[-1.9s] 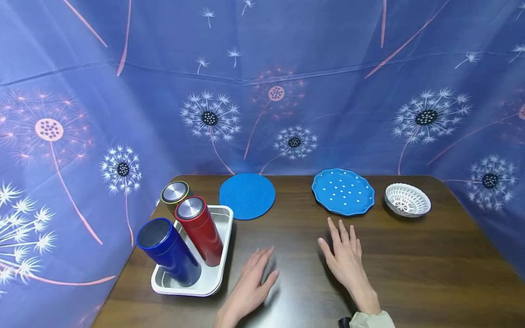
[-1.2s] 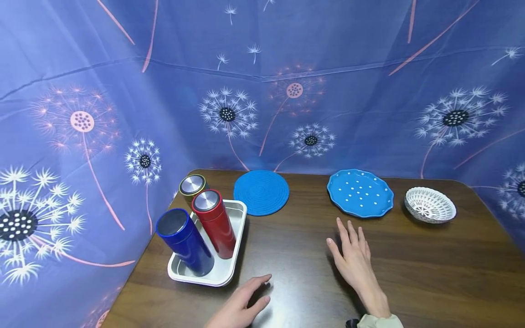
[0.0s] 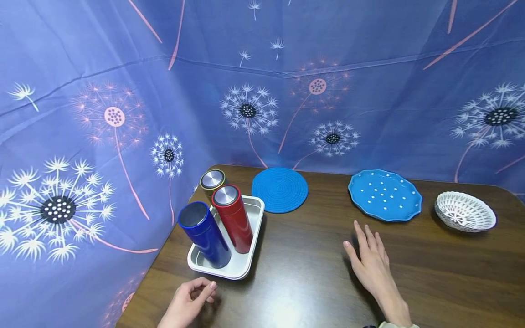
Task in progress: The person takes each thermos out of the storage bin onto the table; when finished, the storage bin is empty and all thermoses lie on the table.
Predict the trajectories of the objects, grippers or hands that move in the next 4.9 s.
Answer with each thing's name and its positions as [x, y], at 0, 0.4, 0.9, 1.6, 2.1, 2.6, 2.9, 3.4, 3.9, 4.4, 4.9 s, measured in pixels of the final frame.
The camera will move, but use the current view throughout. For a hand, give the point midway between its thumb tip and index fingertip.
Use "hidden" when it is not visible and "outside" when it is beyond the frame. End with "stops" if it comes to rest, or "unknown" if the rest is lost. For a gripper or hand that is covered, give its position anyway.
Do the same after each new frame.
left hand: [218, 291] [195, 271] [197, 252] stops

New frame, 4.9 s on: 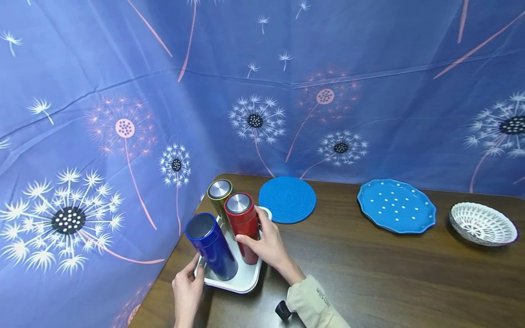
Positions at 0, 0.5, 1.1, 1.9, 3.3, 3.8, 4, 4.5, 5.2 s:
red thermos: [244, 228] [244, 215] [257, 210] [345, 216] [405, 234] [408, 235] [409, 235] [407, 236] [405, 237]
right hand: [246, 222] [247, 212] [260, 210] [353, 212] [416, 229] [420, 230] [420, 231] [421, 232] [433, 254]

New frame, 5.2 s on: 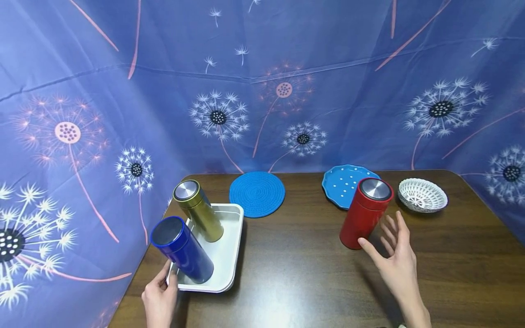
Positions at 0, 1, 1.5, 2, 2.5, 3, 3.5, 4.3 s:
right hand: [387, 226] [319, 232] [277, 223] [239, 229] [210, 238] [189, 247] [181, 245] [179, 250]

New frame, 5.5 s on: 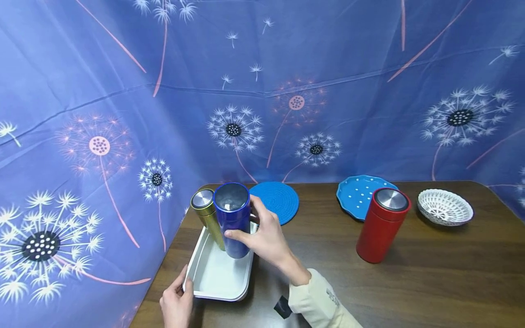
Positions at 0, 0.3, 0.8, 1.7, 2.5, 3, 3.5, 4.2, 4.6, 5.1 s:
blue thermos: [235, 220] [256, 212] [301, 210] hidden [323, 223] stops
right hand: [236, 216] [260, 206] [308, 203] unknown

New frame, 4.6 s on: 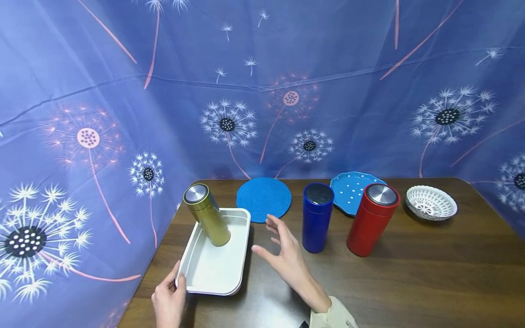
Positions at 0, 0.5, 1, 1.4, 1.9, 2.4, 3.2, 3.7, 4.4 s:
gold thermos: [208, 215] [208, 215] [208, 215] [208, 215] [207, 215] [208, 215] [221, 192] [246, 191] [267, 202]
right hand: [264, 232] [237, 213] [219, 206] [209, 202] [202, 203] [204, 203] [220, 179] [247, 179] [269, 190]

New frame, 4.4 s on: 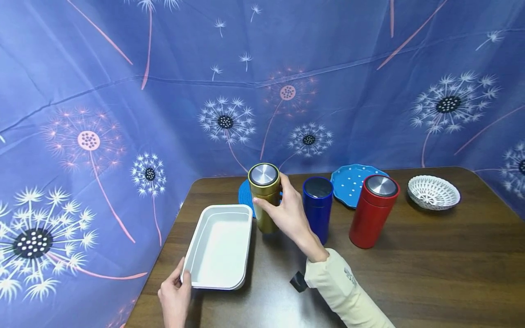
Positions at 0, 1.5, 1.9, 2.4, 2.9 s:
gold thermos: [266, 198] [275, 212] stops
right hand: [268, 186] [276, 200] [276, 201] [275, 201] [284, 213]

